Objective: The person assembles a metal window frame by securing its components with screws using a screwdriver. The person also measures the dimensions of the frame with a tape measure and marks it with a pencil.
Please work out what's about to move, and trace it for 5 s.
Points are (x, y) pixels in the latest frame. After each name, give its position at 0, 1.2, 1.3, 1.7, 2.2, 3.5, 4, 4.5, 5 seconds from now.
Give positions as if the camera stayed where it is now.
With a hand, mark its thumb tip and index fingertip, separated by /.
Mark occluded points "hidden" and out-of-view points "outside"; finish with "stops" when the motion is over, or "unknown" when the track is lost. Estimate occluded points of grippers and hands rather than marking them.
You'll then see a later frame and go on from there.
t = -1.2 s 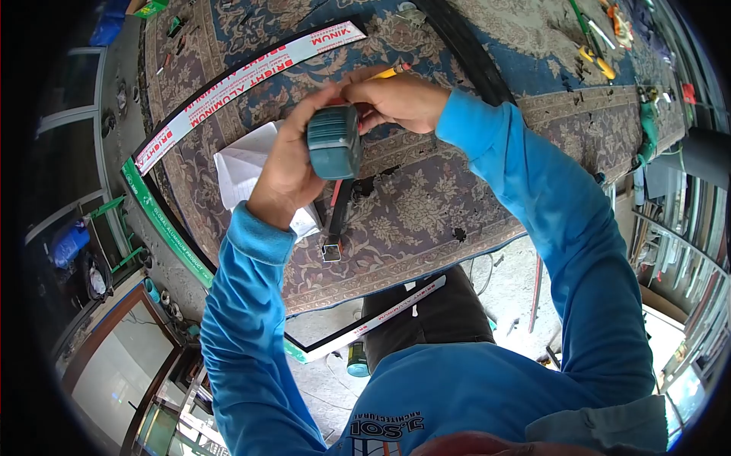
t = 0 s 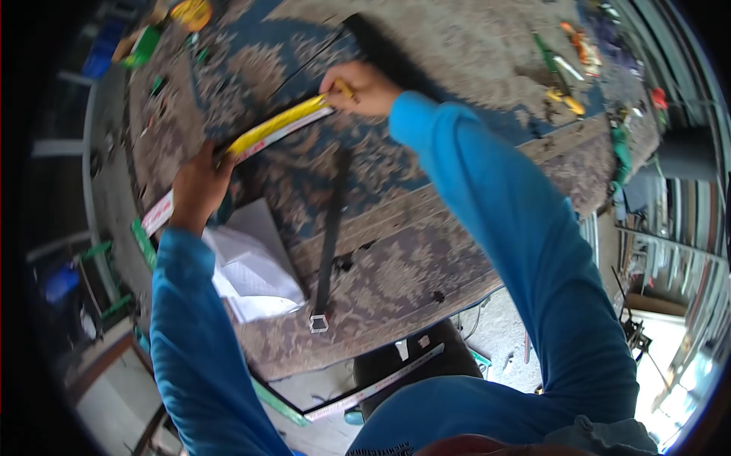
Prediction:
teal tape measure with yellow blade: (222, 201) (221, 197) (220, 196) (220, 192) (219, 189) stops
yellow pencil: (345, 90) (355, 97) (355, 97) (357, 101) (357, 100) (361, 82) (358, 85) (355, 86) (361, 85)
left hand: (231, 154)/(214, 145) (235, 140)/(213, 151) (239, 143)/(213, 156) (238, 139)/(212, 158) (240, 139)/(218, 161) stops
right hand: (326, 99)/(325, 91) (337, 86)/(343, 81) (338, 88)/(344, 82) (340, 87)/(346, 80) (340, 85)/(346, 79) (337, 89)/(344, 88) stops

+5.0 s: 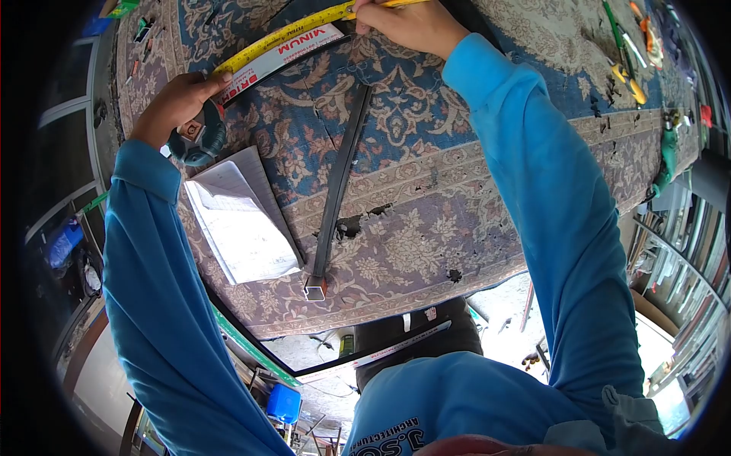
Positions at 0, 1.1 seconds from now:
teal tape measure with yellow blade: (198, 136) (271, 2)
yellow pencil: (391, 5) (424, 358)
left hand: (227, 74)/(208, 99) (236, 57)/(207, 50)
right hand: (355, 9)/(371, 11) (411, 360)/(398, 353)

